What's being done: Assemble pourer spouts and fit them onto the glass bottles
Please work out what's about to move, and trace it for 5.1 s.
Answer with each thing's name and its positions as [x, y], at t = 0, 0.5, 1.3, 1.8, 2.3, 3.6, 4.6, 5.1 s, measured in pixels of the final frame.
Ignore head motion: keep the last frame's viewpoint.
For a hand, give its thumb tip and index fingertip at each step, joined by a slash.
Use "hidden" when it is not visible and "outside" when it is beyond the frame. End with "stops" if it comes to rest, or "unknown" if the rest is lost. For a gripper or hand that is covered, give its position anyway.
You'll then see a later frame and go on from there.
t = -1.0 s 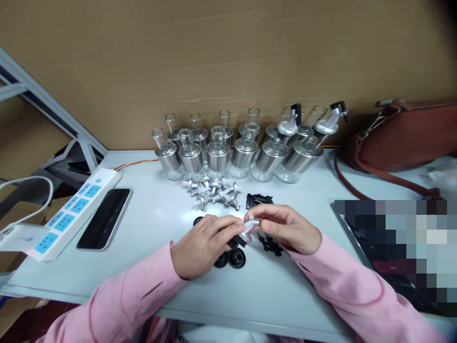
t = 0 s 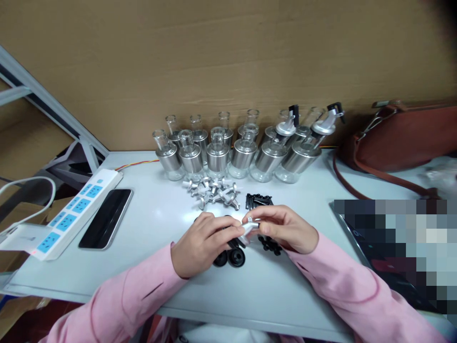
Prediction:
silver pourer spout: [248, 229] [240, 220] [230, 221] [228, 225] [230, 235] [237, 231] [241, 215] [240, 211]
black ribbed stopper: [238, 241] [235, 234] [233, 234] [231, 237] [231, 245] [237, 240] [241, 222] [239, 219]
left hand: [230, 243]/[245, 230] [229, 242]/[237, 218] [232, 243]/[228, 224] [231, 245]/[219, 244] [229, 250]/[221, 246] [233, 245]/[228, 237] [238, 259]/[235, 245] [240, 259]/[237, 230]
right hand: [258, 228]/[245, 221] [246, 220]/[239, 208] [237, 240]/[233, 224] [242, 248]/[227, 227] [244, 256]/[224, 234] [240, 250]/[234, 230] [243, 228]/[243, 216] [242, 221]/[244, 213]

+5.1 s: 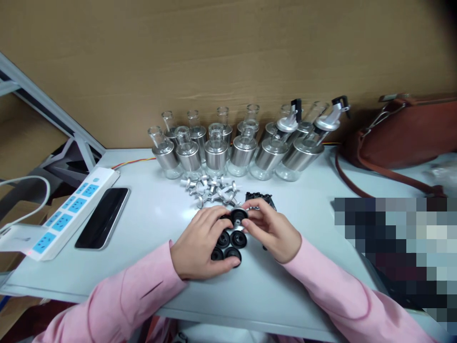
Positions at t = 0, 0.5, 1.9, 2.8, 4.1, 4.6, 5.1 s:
silver pourer spout: [239, 211] [236, 213] [228, 233] [234, 227] [232, 236] [230, 238] [226, 245]
black ribbed stopper: [239, 218] [237, 223] [220, 241] hidden hidden hidden [216, 252]
black spout lever: hidden hidden [262, 200] [247, 226] [242, 227] [240, 226] [239, 237]
left hand: [239, 260]/[236, 230] [234, 240]/[232, 227] [224, 245]/[229, 233] [219, 238]/[232, 228] [215, 242]/[239, 227] [219, 245]/[238, 227] [221, 250]/[240, 226]
right hand: [242, 221]/[244, 212] [243, 231]/[243, 218] [267, 203]/[266, 198] [253, 224]/[248, 229] [242, 232]/[247, 229] [242, 233]/[244, 226] [240, 242]/[242, 228]

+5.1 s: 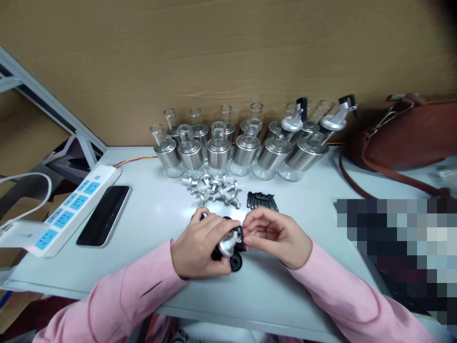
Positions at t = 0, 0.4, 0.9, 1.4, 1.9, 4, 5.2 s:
silver pourer spout: [228, 245] [226, 246] [228, 247] [227, 249] [229, 251] [299, 188] [278, 197]
black spout lever: [241, 237] [240, 240] [241, 238] [241, 240] [240, 240] [326, 179] [293, 180]
glass bottle with steel sleeve: [246, 151] [246, 151] [246, 151] [246, 151] [246, 151] [258, 149] [240, 241]
left hand: [222, 250]/[241, 226] [217, 255]/[241, 226] [220, 252]/[242, 224] [220, 255]/[242, 227] [224, 258]/[241, 228] [270, 129]/[262, 126] [248, 261]/[223, 189]
right hand: [242, 242]/[244, 228] [244, 250]/[243, 230] [244, 257]/[245, 229] [244, 257]/[244, 230] [239, 260]/[243, 232] [315, 186]/[298, 183] [295, 183]/[274, 192]

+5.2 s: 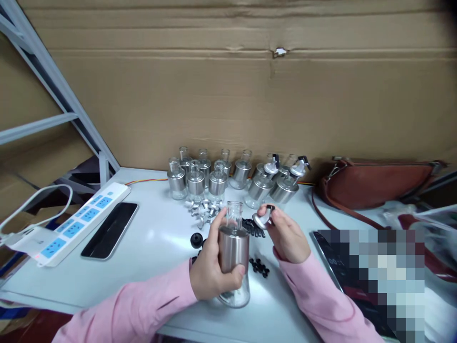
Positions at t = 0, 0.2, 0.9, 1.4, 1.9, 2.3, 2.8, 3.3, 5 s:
silver pourer spout: [261, 219] [268, 195] [245, 193] [245, 202] [265, 185] [256, 178] [250, 170] [247, 163] [247, 163]
black ribbed stopper: hidden [262, 203] [242, 202] [243, 210] [262, 194] hidden hidden hidden hidden
black spout lever: [270, 208] [275, 179] [247, 179] [246, 186] [272, 166] [263, 169] [255, 162] [251, 155] [251, 155]
glass bottle with steel sleeve: [233, 254] [233, 258] [231, 255] [232, 258] [242, 223] [243, 189] [240, 186] stops
left hand: [240, 271]/[223, 211] [242, 273]/[224, 213] [245, 273]/[227, 209] [244, 275]/[231, 210] [228, 233]/[221, 199] [174, 188]/[162, 174] [176, 190]/[169, 182] [182, 197]/[175, 188] [195, 205]/[194, 197]
right hand: [272, 210]/[260, 217] [277, 179]/[267, 191] [249, 176]/[238, 193] [241, 194]/[239, 201] [265, 173]/[260, 181] [258, 173]/[254, 175] [250, 175]/[252, 166] [242, 183]/[252, 171] [226, 209]/[227, 212]

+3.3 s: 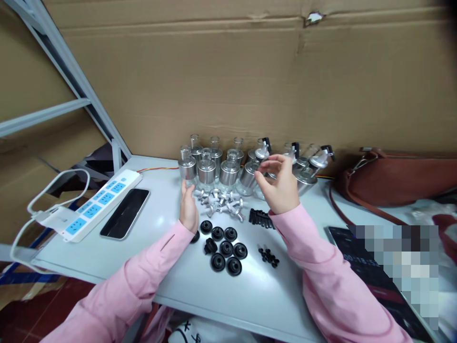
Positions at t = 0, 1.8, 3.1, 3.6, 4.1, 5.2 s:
silver pourer spout: [237, 204] [235, 199] [248, 225] [248, 222] [251, 221] [254, 218]
small black spout cap: hidden hidden [259, 247] [254, 235] [257, 216] [262, 216]
left hand: [192, 185]/[186, 176] [206, 193]/[204, 186] [251, 243]/[241, 230] [253, 241]/[243, 228] [253, 239]/[245, 227] [255, 239]/[248, 224]
right hand: [256, 173]/[268, 160] [236, 198]/[237, 201] [259, 246]/[260, 244] [251, 233]/[257, 239] [260, 213]/[256, 218] [263, 208]/[252, 215]

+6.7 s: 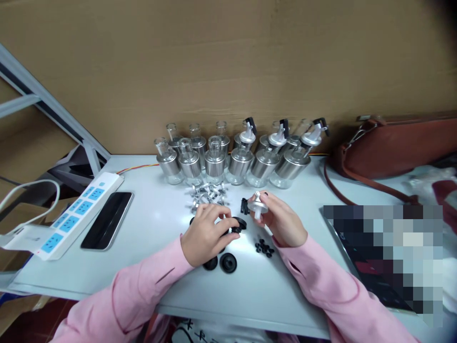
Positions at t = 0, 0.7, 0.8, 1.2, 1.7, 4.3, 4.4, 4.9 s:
silver pourer spout: [258, 206] [248, 209] [248, 209] [244, 212] [234, 212] [245, 199] [245, 199] [239, 203]
black ribbed stopper: [238, 225] [239, 221] [239, 221] [237, 223] [229, 226] [245, 209] [246, 209] [242, 213]
left hand: [240, 233]/[237, 225] [227, 225]/[237, 227] [230, 225]/[235, 225] [232, 227]/[233, 221] [229, 233]/[236, 213] unknown
right hand: [257, 193]/[254, 204] [250, 204]/[247, 205] [250, 204]/[246, 205] [246, 208]/[242, 208] [235, 232]/[233, 215] [252, 205]/[251, 200] [252, 205]/[251, 202] [248, 207]/[246, 201]

